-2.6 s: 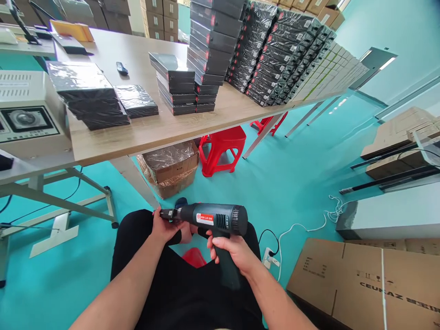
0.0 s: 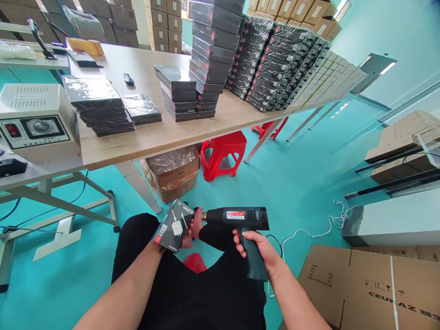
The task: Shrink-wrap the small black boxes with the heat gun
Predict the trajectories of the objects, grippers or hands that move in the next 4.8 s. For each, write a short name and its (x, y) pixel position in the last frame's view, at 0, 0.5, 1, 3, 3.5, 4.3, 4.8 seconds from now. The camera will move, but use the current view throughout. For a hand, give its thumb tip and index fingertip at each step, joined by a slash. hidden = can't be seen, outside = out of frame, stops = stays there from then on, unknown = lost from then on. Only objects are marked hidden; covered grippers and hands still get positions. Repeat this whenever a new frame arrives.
dark teal heat gun: (242, 223) (251, 239) (235, 229) (257, 236) (269, 235) (296, 234) (273, 231)
small black box in shrink film: hidden (177, 231) (151, 65) hidden (171, 63) stops
small black box in shrink film: (141, 108) (141, 108) (141, 108) hidden (228, 206) (225, 218) (223, 223)
right hand: (242, 233)/(234, 232) (255, 255)/(245, 255) (225, 214)/(221, 206) (258, 245)/(249, 239) unknown

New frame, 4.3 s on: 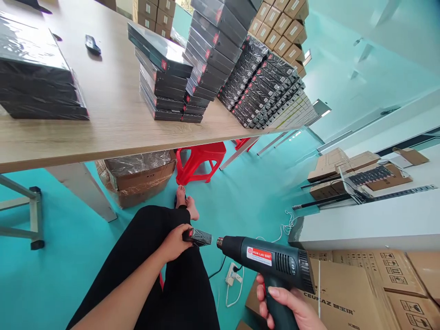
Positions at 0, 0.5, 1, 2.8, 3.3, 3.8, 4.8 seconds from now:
dark teal heat gun: (269, 263) (249, 262) (257, 257) hidden (238, 274) (239, 261) (239, 255)
small black box in shrink film: (197, 237) (194, 243) (195, 240) (184, 252) (183, 249) (181, 238) (184, 228)
left hand: (190, 243)/(196, 233) (187, 247)/(194, 241) (188, 245)/(194, 235) (191, 234)/(188, 224) (189, 230)/(181, 224) (183, 223)/(187, 228) (176, 216)/(187, 217)
right hand: (269, 285)/(258, 279) (246, 284)/(237, 279) (257, 278)/(248, 274) unknown

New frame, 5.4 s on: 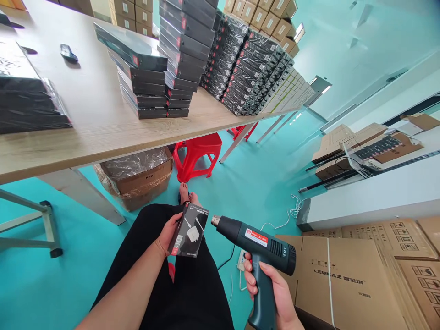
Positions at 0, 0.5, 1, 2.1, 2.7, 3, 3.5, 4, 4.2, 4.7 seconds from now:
dark teal heat gun: (260, 247) (252, 235) (237, 229) (248, 220) (241, 247) (251, 249) (245, 261) (244, 256) (244, 245) (249, 260)
small black box in shrink film: (190, 230) (192, 235) (191, 234) (190, 227) (191, 227) (189, 221) (185, 219) (189, 225) (191, 223) (194, 226)
right hand: (261, 263)/(250, 258) (251, 248)/(241, 243) (234, 252)/(227, 245) (248, 232)/(240, 229) (243, 272)/(235, 268) (249, 269)/(240, 263) (248, 285)/(238, 273) (241, 279)/(234, 281) (243, 271)/(235, 268) (244, 279)/(236, 272)

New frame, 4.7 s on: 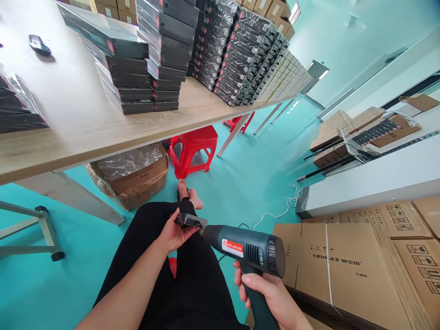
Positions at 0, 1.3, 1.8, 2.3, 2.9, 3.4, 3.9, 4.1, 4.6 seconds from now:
dark teal heat gun: (245, 251) (266, 251) (255, 257) (245, 257) (248, 248) (250, 234) (245, 221) (240, 225) (235, 230)
small black box in shrink film: (190, 221) (188, 217) (183, 218) (183, 219) (186, 229) (189, 231) (187, 231) (187, 231) (185, 227)
left hand: (180, 210)/(190, 213) (180, 218)/(185, 212) (175, 221)/(176, 217) (175, 220)/(176, 217) (180, 222)/(181, 220) (183, 223)/(184, 222) unknown
right hand: (240, 270)/(232, 264) (264, 270)/(253, 261) (255, 281)/(244, 272) (242, 285)/(233, 276) (245, 271)/(235, 263) (249, 252)/(239, 245) (244, 240)/(235, 235) (240, 248)/(232, 244) (234, 255)/(227, 252)

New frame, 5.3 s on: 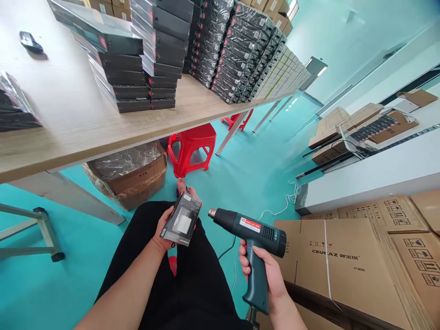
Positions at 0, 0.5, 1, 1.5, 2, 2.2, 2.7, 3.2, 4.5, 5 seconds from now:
dark teal heat gun: (253, 234) (247, 222) (222, 238) (229, 211) (230, 239) (239, 225) (241, 248) (249, 240) (257, 244) (260, 245)
left hand: (176, 207)/(190, 207) (182, 212)/(193, 212) (182, 211)/(189, 212) (181, 212)/(188, 213) (179, 211)/(187, 211) (178, 209)/(187, 210) (178, 205)/(191, 206) (177, 206)/(189, 206) (178, 206)/(188, 206) (177, 219)/(180, 211)
right hand: (254, 246)/(244, 242) (248, 235)/(238, 231) (229, 262)/(220, 256) (229, 235)/(221, 230) (239, 261)/(232, 256) (241, 249)/(234, 244) (245, 271)/(234, 261) (247, 265)/(237, 257) (259, 264)/(248, 257) (262, 266)/(250, 260)

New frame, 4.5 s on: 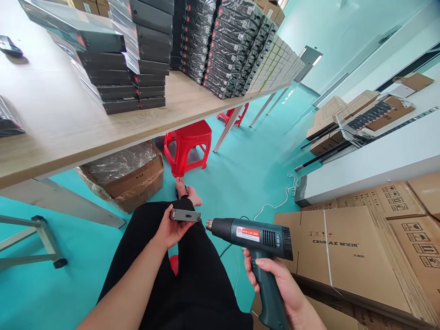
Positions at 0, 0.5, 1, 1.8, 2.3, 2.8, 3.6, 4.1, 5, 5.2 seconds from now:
dark teal heat gun: (254, 239) (257, 240) (248, 242) (252, 233) (257, 238) (249, 232) (231, 235) (253, 232) (247, 225) (235, 246)
small black box in shrink film: (186, 215) (181, 215) (182, 215) (188, 235) (192, 217) (193, 219) (185, 220) (192, 218) (186, 224) (182, 225)
left hand: (175, 206)/(185, 205) (174, 219)/(177, 211) (175, 219)/(177, 212) (183, 227)/(185, 226) (183, 223)/(188, 213) (184, 224)/(189, 213) (185, 225)/(191, 216) (182, 223)/(188, 211) (180, 223)/(183, 216) (176, 216)/(181, 214)
right hand: (256, 258)/(246, 252) (260, 261)/(248, 255) (250, 266)/(240, 260) (253, 253)/(241, 246) (258, 257)/(249, 251) (250, 254)/(242, 249) (234, 256)/(226, 249) (256, 249)/(248, 245) (249, 245)/(239, 239) (244, 275)/(232, 267)

